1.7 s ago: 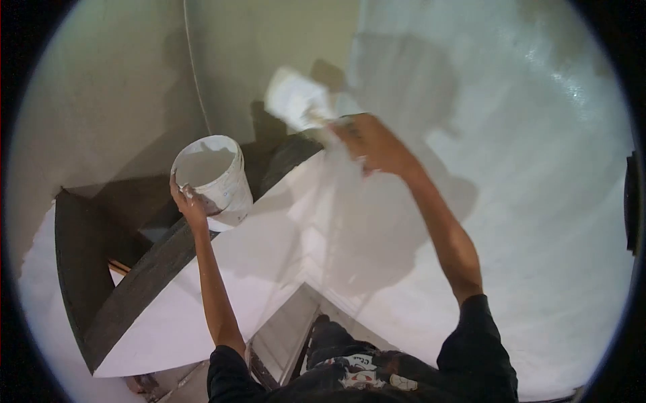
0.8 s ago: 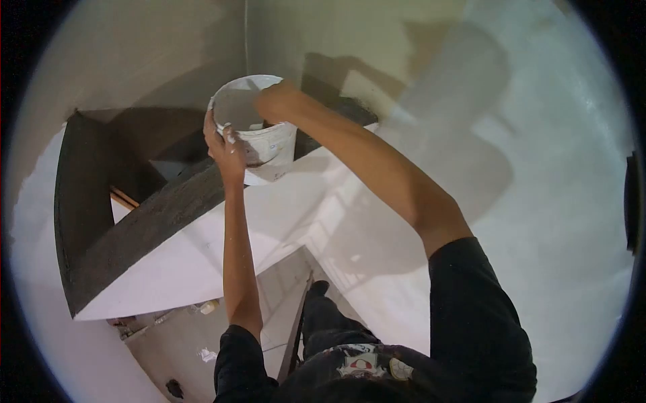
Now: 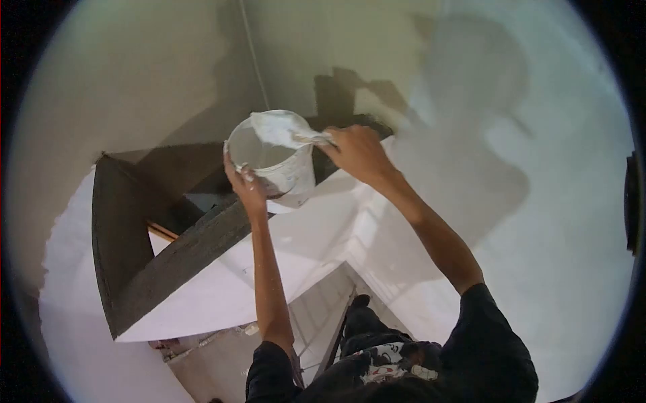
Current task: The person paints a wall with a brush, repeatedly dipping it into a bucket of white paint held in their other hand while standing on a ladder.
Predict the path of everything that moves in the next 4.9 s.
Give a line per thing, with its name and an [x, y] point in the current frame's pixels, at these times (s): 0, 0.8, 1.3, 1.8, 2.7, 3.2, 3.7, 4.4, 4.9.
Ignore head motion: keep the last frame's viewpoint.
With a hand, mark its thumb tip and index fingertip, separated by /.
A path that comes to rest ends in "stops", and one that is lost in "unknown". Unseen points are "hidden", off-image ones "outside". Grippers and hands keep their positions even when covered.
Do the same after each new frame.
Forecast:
wide paint brush: [288, 132] [299, 126] [306, 122] [290, 133] [575, 121] hidden hidden hidden hidden
right hand: [323, 145]/[330, 140] [334, 139]/[347, 138] [336, 141]/[347, 131] [327, 138]/[334, 133] [575, 121]/[586, 137] unknown

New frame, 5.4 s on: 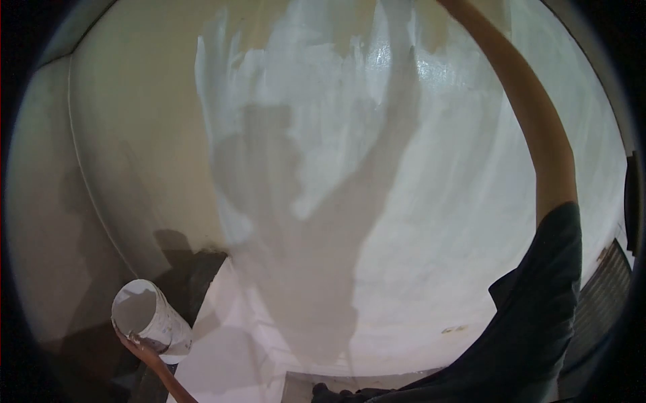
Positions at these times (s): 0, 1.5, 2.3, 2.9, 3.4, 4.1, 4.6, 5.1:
wide paint brush: hidden hidden [432, 123] [405, 143] [401, 183] [394, 228] [391, 197] [377, 213]

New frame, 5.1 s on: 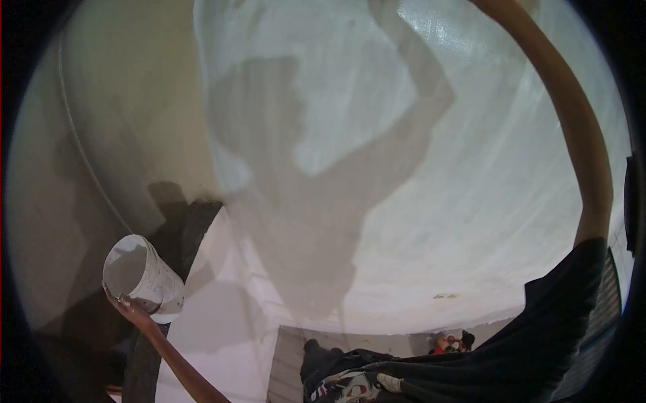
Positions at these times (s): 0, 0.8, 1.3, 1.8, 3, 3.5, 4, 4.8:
wide paint brush: [383, 163] [357, 187] [385, 96] hidden hidden [404, 124] [433, 164] [460, 210]
right hand: outside [365, 220]/[365, 219] [398, 86]/[406, 70] unknown

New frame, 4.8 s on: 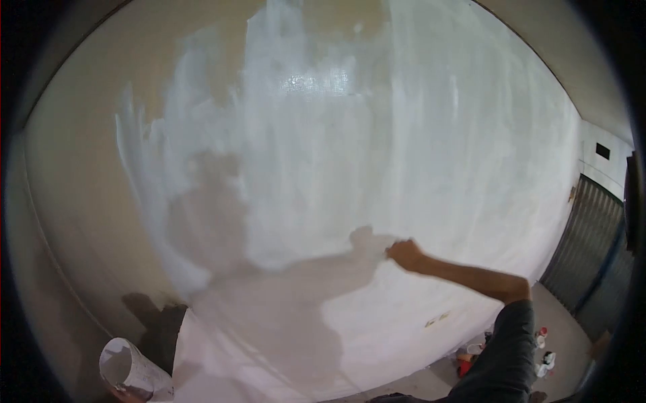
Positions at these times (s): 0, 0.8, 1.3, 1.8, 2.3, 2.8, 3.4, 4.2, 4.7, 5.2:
wide paint brush: [382, 249] [385, 64] [376, 213] [346, 351] [248, 336] [112, 354] [114, 362] [124, 370] [114, 346] [115, 348]
right hand: [393, 254]/[393, 252] [416, 81]/[415, 75] [398, 241]/[396, 231] [369, 357]/[363, 363] [268, 350]/[277, 358] [113, 342]/[122, 336] [115, 358]/[113, 352] [123, 362]/[120, 356] [133, 349]/[140, 348] [135, 353]/[143, 351]

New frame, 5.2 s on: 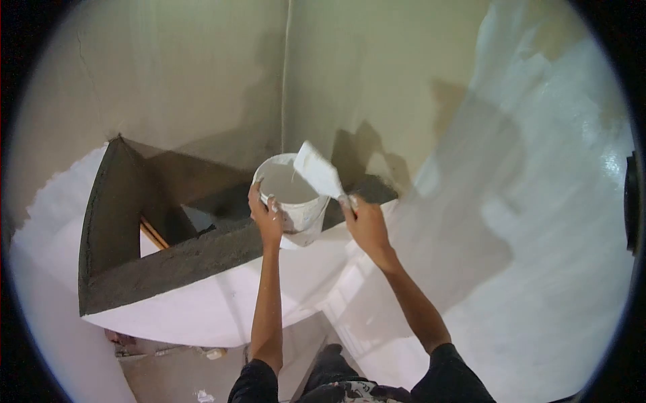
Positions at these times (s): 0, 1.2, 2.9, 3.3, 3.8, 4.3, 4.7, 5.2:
wide paint brush: [322, 174] [348, 181] hidden hidden [557, 299] [328, 171] [309, 189] [306, 177]
right hand: [344, 201]/[351, 207] [360, 206]/[366, 214] unknown

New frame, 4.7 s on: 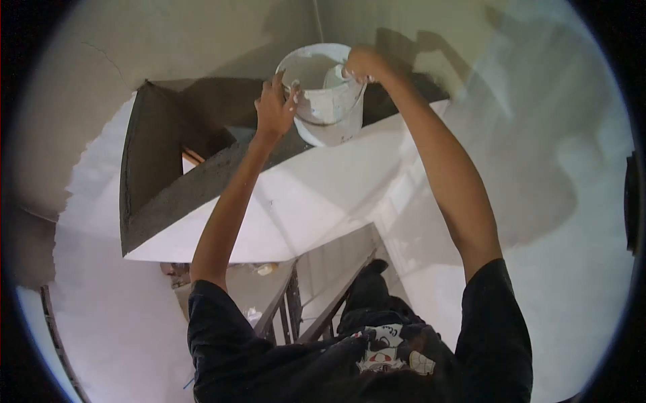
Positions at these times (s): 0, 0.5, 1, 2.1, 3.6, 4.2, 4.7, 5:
wide paint brush: [337, 77] [337, 68] [339, 68] [335, 77] [344, 69] [338, 57] [340, 39] [342, 50]
left hand: [296, 88]/[284, 71] [277, 235]/[259, 200] [288, 379]/[258, 376] [246, 341]/[229, 332] [216, 362]/[203, 348] [250, 379]/[239, 369] [251, 385]/[241, 370] [257, 382]/[245, 364]
right hand: [345, 69]/[356, 72] [346, 74]/[348, 73] [351, 70]/[357, 72] [345, 72]/[348, 67] [356, 72]/[362, 75] [350, 63]/[364, 62] [363, 62]/[376, 74] [359, 81]/[370, 87]

